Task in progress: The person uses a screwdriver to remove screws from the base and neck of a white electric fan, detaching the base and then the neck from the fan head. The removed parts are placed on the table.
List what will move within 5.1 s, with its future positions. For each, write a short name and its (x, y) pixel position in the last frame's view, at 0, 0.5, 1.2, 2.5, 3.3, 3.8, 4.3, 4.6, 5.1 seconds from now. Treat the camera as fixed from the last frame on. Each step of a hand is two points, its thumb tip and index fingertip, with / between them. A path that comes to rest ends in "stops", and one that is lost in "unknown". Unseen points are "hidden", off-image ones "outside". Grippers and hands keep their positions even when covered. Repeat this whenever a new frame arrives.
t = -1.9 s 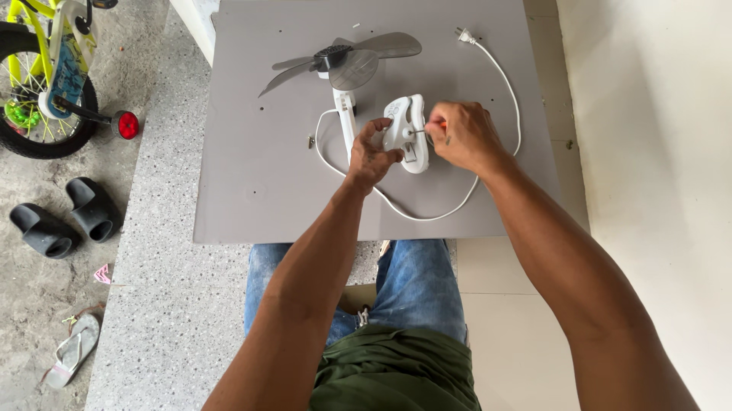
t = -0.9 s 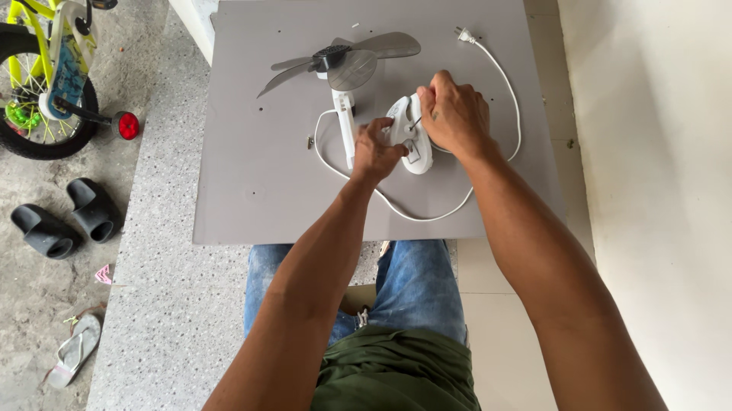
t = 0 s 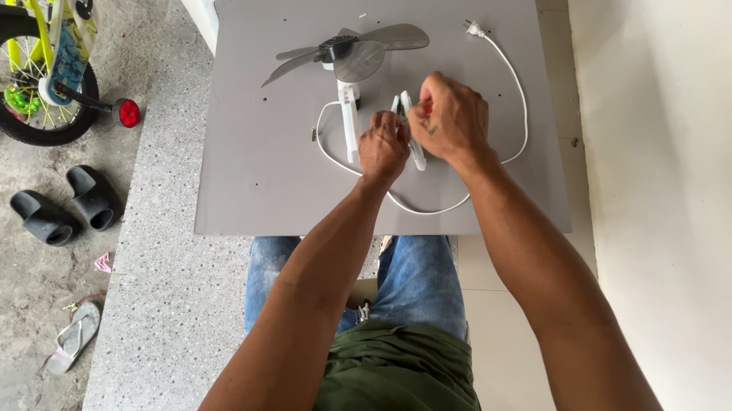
fan head with gray blades and power cord: (339, 53) (339, 53) (339, 53) (339, 53) (339, 53) (339, 53) (365, 49) (374, 38) (348, 49)
white clip base: (409, 131) (431, 105) stops
white curved neck half: (352, 123) (352, 123) (352, 123) (352, 123) (352, 123) (371, 112) (390, 110) (404, 108) (402, 108)
white curved neck half: (347, 124) (347, 124) (347, 124) (347, 124) (347, 124) (367, 115) hidden hidden hidden
orange-handled screwdriver: (423, 107) (398, 118) (372, 140) (428, 126) (416, 134) (408, 132) (441, 124) (455, 121) (440, 102)
left hand: (403, 126)/(398, 124) (348, 135)/(345, 131) (324, 135)/(330, 135) (311, 154)/(292, 133) (331, 142)/(329, 137) (362, 134)/(352, 105) (380, 105)/(362, 89) (382, 86)/(385, 92) (387, 87)/(382, 77)
right hand: (424, 104)/(430, 102) (403, 115)/(404, 119) (381, 137)/(382, 140) (434, 129)/(427, 126) (408, 132)/(407, 133) (395, 145)/(409, 143) (416, 138)/(423, 134) (428, 139)/(430, 132) (437, 103)/(435, 106)

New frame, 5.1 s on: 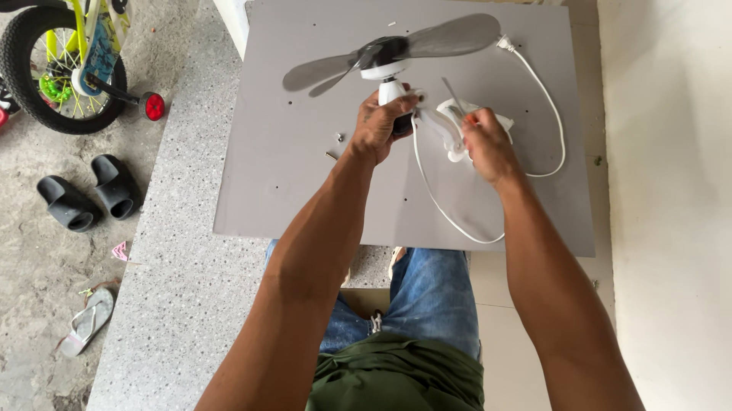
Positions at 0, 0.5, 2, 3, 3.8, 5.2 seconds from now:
fan head with gray blades and power cord: (384, 63) (383, 61) (387, 78) (391, 88) stops
white curved neck half: (441, 128) (434, 127) (421, 146) (408, 155) (410, 155) (417, 154)
orange-handled screwdriver: (467, 116) (449, 116) (440, 129) (439, 133) (434, 132) (440, 127)
left hand: (414, 99)/(409, 88) (411, 97)/(404, 90) (412, 127)/(407, 115) (409, 137)/(402, 118) (405, 138)/(402, 123) (405, 135)/(403, 124)
right hand: (463, 118)/(461, 120) (451, 117)/(455, 125) (439, 139)/(453, 144) (439, 130)/(448, 130) (430, 126)/(439, 126) (438, 129)/(439, 123)

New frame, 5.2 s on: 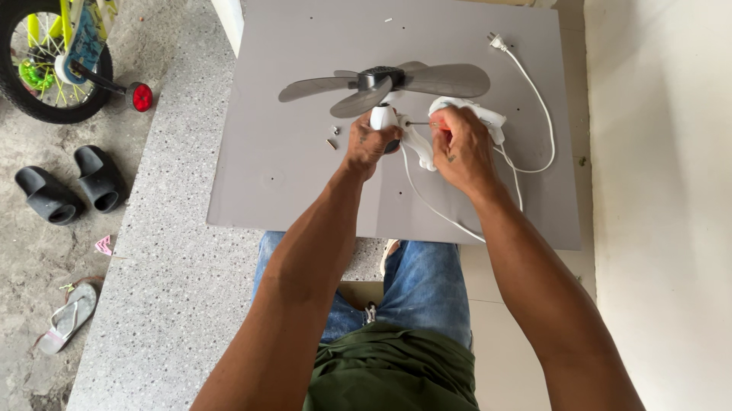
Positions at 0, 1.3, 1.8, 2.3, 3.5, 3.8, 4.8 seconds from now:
orange-handled screwdriver: (436, 123) (435, 129) (436, 125) (434, 128) (435, 127) (433, 132) (441, 148)
right hand: (434, 125)/(435, 119) (436, 120)/(447, 132) (430, 124)/(441, 119) (435, 123)/(440, 123) (428, 130)/(439, 119) (430, 126)/(445, 137) (421, 147)/(441, 142)

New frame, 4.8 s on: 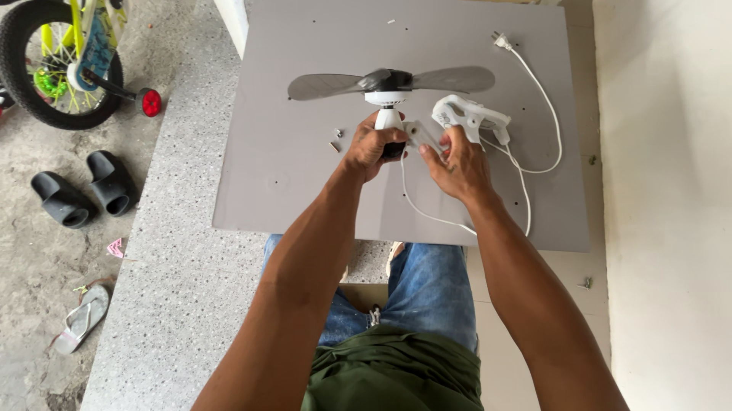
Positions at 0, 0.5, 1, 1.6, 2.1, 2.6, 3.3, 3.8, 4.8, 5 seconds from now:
fan head with gray blades and power cord: (387, 90) (391, 89) (387, 87) (402, 100) (402, 100) (402, 100) (409, 96) (406, 87) (412, 95) (411, 96)
white curved neck half: (426, 140) (423, 139) (426, 139) (428, 151) (430, 150) (430, 152) (433, 147) (443, 157) (434, 179) (433, 179)
orange-handled screwdriver: (444, 148) (434, 144) (444, 151) (439, 153) (441, 150) (445, 149) (445, 148) (451, 134) (484, 136) (487, 140)
left hand: (403, 136)/(403, 119) (406, 137)/(406, 117) (404, 132)/(405, 117) (372, 137)/(368, 139) (366, 148)/(366, 138) (374, 132)/(375, 116) (419, 141)/(419, 126) (416, 127)/(419, 112) (434, 130)/(449, 108) (431, 129)/(453, 110)
right hand: (423, 148)/(443, 142) (435, 150)/(431, 151) (432, 150)/(446, 156) (425, 162)/(439, 159) (422, 159)/(440, 159) (425, 162)/(441, 160) (425, 158)/(443, 151) (427, 144)/(447, 135) (483, 142)/(486, 128) (479, 158)/(476, 135)

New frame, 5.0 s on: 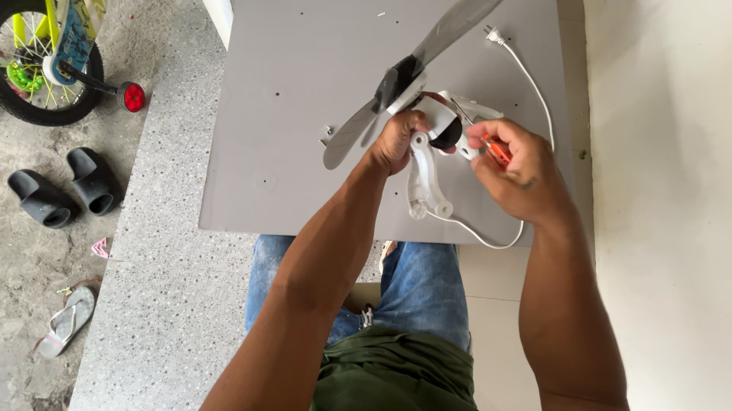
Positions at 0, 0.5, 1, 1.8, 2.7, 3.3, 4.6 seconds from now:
fan head with gray blades and power cord: (406, 91) (398, 95) (387, 96) (379, 87) (389, 92) (393, 86) (375, 63)
white curved neck half: (429, 178) (414, 174) (407, 166) stops
white curved neck half: (416, 180) (403, 179) (402, 171) (417, 150) (423, 153) (432, 154) (441, 144)
orange-handled screwdriver: (485, 139) (450, 150) (447, 154) hidden (441, 163) (449, 163) (458, 148)
left hand: (426, 126)/(449, 106) (426, 106)/(430, 112) (414, 98)/(417, 104) (403, 78)/(404, 78) (414, 94)/(426, 109) (424, 108)/(433, 103) (407, 79)/(409, 73)
right hand: (476, 159)/(474, 135) (459, 148)/(451, 148) (438, 149)/(437, 146) (405, 170)/(423, 171) (416, 177)/(431, 181) (421, 168)/(430, 155) (441, 164)/(446, 161)

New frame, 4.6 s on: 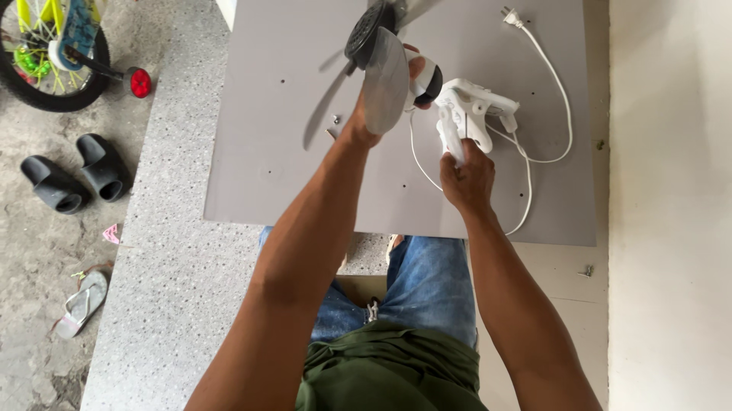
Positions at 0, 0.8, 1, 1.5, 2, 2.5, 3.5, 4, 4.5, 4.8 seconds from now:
fan head with gray blades and power cord: (381, 51) (462, 84) (488, 80) (435, 82) (369, 46) (362, 57) (368, 63) (374, 67) (373, 63) (394, 57)
white curved neck half: (416, 156) (416, 156) (416, 156) (416, 156) (416, 156) (416, 156) (448, 118) (470, 136) stops
white curved neck half: (450, 135) (411, 171) (411, 171) (411, 171) (411, 171) (420, 135) (439, 125) (441, 121) (441, 121) hidden
orange-handled screwdriver: (467, 139) hidden hidden hidden (451, 110) (406, 138) (425, 141) (435, 143) (435, 141) hidden
left hand: (414, 68)/(416, 61) (449, 121)/(446, 92) (396, 129)/(386, 108) (412, 144)/(409, 113) (394, 73)/(388, 70) (378, 79)/(376, 89) (387, 87)/(382, 96) (390, 91)/(385, 102) (397, 92)/(395, 83) (409, 93)/(422, 75)
right hand: (449, 156)/(454, 152) (429, 124)/(438, 108) (446, 119)/(451, 107) (420, 136)/(431, 117) (419, 132)/(433, 110) (408, 166)/(406, 146) (443, 151)/(456, 142) (433, 157)/(445, 140) (430, 143)/(443, 128) (438, 106)/(420, 116)

